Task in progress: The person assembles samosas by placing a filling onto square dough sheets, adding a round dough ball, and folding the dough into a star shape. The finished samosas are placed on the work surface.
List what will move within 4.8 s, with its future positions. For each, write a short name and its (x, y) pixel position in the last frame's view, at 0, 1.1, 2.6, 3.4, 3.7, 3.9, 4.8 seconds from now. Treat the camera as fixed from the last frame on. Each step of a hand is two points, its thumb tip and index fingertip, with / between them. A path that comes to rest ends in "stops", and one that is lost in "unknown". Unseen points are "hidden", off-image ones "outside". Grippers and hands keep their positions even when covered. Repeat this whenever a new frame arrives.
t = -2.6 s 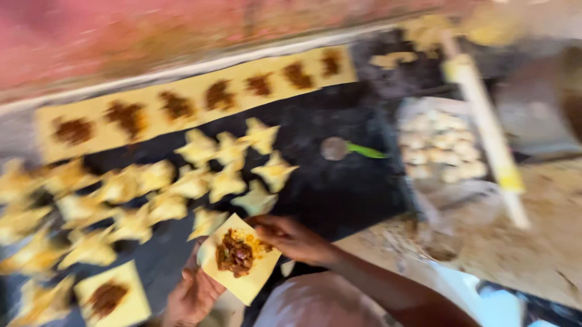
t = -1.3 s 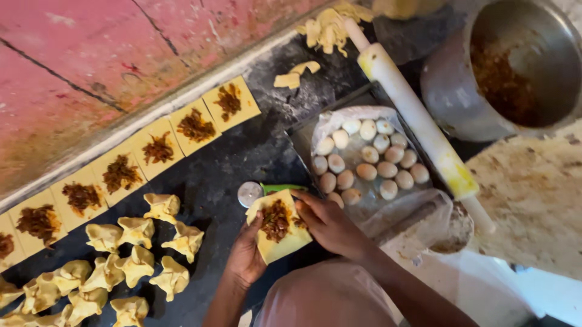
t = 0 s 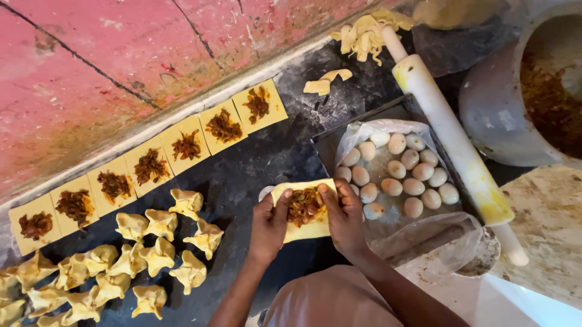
dough square with filling: (306, 209) (287, 217) (256, 243) (247, 245) stops
left hand: (290, 195)/(295, 200) (277, 207)/(288, 199) (251, 235)/(256, 231) (247, 266)/(226, 245) (249, 262)/(225, 244) (251, 260)/(225, 244) (245, 257)/(225, 244)
right hand: (321, 187)/(317, 191) (320, 184)/(319, 174) (306, 190)/(302, 187) (267, 266)/(255, 258) (263, 261)/(249, 258) (251, 250)/(236, 247) (261, 254)/(244, 252)

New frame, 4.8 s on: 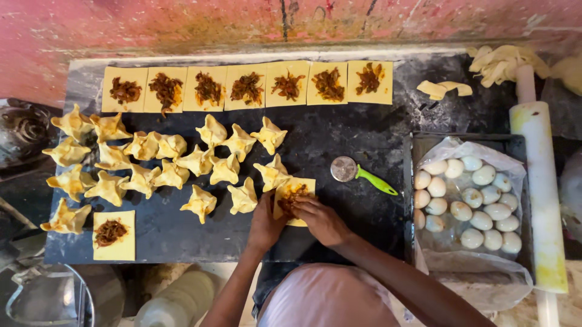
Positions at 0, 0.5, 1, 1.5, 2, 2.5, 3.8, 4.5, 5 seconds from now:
dough square with filling: (295, 200) (294, 202) (289, 203) (335, 200) (363, 199) (367, 203) (330, 213) (283, 221) (235, 221)
round pale ball (egg-like): (436, 206) (436, 206) (436, 206) (436, 206) (436, 206) (436, 206) (352, 211) (287, 218) hidden
left hand: (288, 212)/(275, 191) (283, 209)/(278, 198) (278, 208)/(279, 191) (318, 203)/(322, 179) (355, 192)/(359, 177) (343, 169)/(372, 168) (298, 193)/(334, 192) (286, 227)/(291, 206) (235, 217)/(242, 189)
right hand: (307, 216)/(294, 206) (296, 201)/(290, 196) outside (492, 196)/(493, 187) (385, 183)/(375, 183) (382, 181)/(382, 174) (345, 221)/(355, 196) (290, 202)/(291, 179) (249, 237)/(238, 212)

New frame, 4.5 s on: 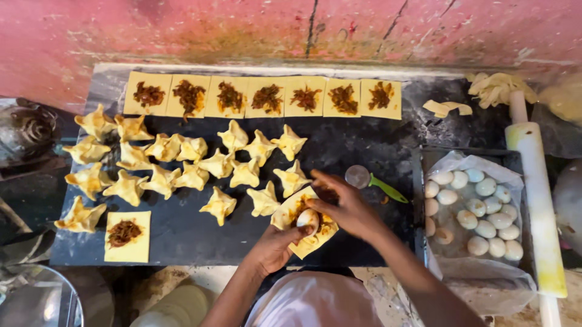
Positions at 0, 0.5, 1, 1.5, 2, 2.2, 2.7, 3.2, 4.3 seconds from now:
dough square with filling: (305, 223) (260, 222) (252, 216) (246, 206) (255, 213) (252, 221) (242, 213) (242, 210) (249, 194)
left hand: (307, 229)/(310, 210) (259, 218)/(264, 192) (246, 219)/(257, 196) (241, 217)/(246, 192) (257, 223)/(262, 196) (255, 223)/(262, 202) (237, 209)/(248, 190) (240, 219)/(246, 192) (247, 202)/(250, 179)
right hand: (312, 205)/(313, 183) (274, 236)/(265, 212) (263, 234)/(253, 218) (254, 215)/(252, 202) (264, 192)/(265, 183) (253, 203)/(256, 196) (235, 247)/(234, 220) (253, 218)/(261, 196) (260, 222)/(249, 204)

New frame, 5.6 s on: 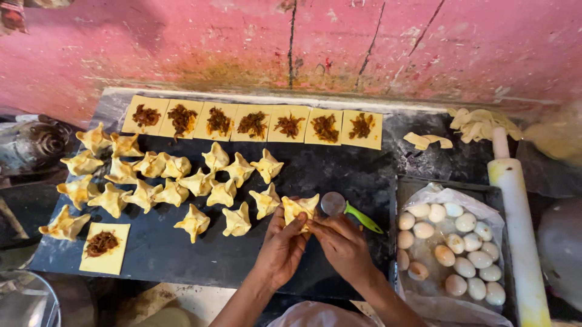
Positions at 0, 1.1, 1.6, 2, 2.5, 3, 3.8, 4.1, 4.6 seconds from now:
dough square with filling: (300, 211) (279, 228) stops
dough square with filling: (145, 115) (145, 115) (145, 115) (145, 115) (155, 121) (142, 111) (188, 185) (249, 217) (318, 203)
green-handled wheel cutter: (350, 211) (350, 211) (350, 211) (350, 211) (350, 211) (350, 211) (350, 211) (352, 214) (364, 192)
left hand: (301, 216)/(298, 199) (125, 257)/(126, 247) (89, 184)/(91, 175) (128, 111)/(125, 105) (148, 123)/(142, 120) (119, 100)/(140, 93) (156, 169)/(188, 166) (239, 199)/(256, 201) (313, 187)/(325, 188)
right hand: (315, 232)/(309, 221) (315, 271)/(305, 228) (298, 271)/(284, 255) (290, 271)/(279, 251) (289, 281)/(283, 257) (288, 276)/(285, 249) (284, 317)/(298, 271) (355, 234)/(361, 210) (362, 202)/(370, 191)

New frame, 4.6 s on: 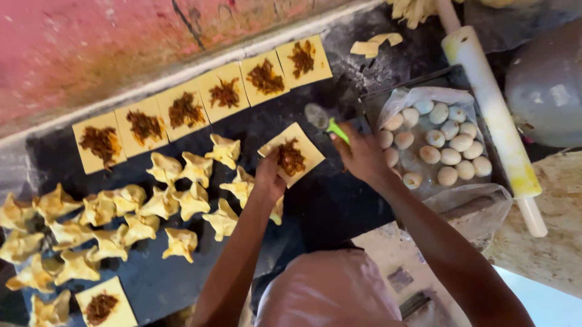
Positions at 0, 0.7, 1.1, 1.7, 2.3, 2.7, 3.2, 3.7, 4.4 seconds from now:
dough square with filling: (291, 156) (291, 158) (284, 157) (295, 196) (312, 188) (298, 198) (272, 228) (203, 234) (152, 242)
green-handled wheel cutter: (330, 126) (312, 138) (334, 155) (323, 144) stops
round pale ball (egg-like): (412, 180) (412, 180) (412, 180) (412, 180) (324, 192) (301, 201) (270, 218) hidden hidden
left hand: (279, 144)/(291, 139) (275, 149)/(287, 144) (256, 155)/(275, 145) (284, 180)/(296, 175) (296, 176)/(314, 171) (287, 190)/(300, 181) (280, 224)/(269, 200) (194, 236)/(186, 210) (155, 254)/(151, 224)
right hand: (333, 138)/(336, 123) (321, 150)/(319, 129) (339, 171)/(341, 148) (416, 181)/(417, 163) (337, 202)/(327, 178) (313, 210)/(293, 183) (279, 208)/(267, 200) (231, 268)/(210, 246) (172, 234)/(172, 221)

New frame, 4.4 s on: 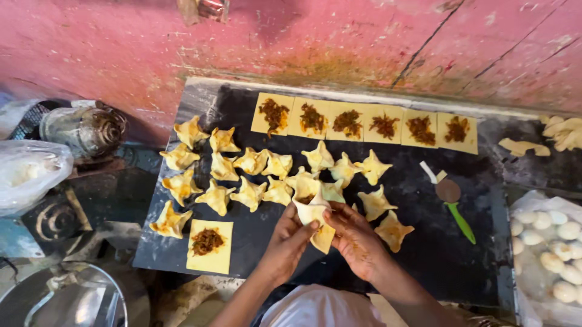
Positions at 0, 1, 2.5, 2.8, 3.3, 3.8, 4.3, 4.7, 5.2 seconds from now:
dough square with filling: (314, 213) (301, 201) (307, 203) (301, 192) (301, 179) (293, 170) (227, 116) (227, 111) (227, 111)
left hand: (317, 224)/(314, 198) (297, 200)/(300, 177) (301, 206)/(305, 188) (300, 200)/(300, 179) (294, 183)/(287, 156) (288, 175)/(282, 160) (233, 113)/(218, 92) (253, 127)/(252, 123) (262, 124)/(256, 125)
right hand: (329, 215)/(323, 205) (298, 244)/(304, 203) (317, 227)/(308, 212) (322, 219)/(321, 197) (325, 193)/(318, 176) (303, 193)/(302, 172) (358, 202)/(355, 193) (312, 145)/(310, 143) (280, 105)/(281, 100)

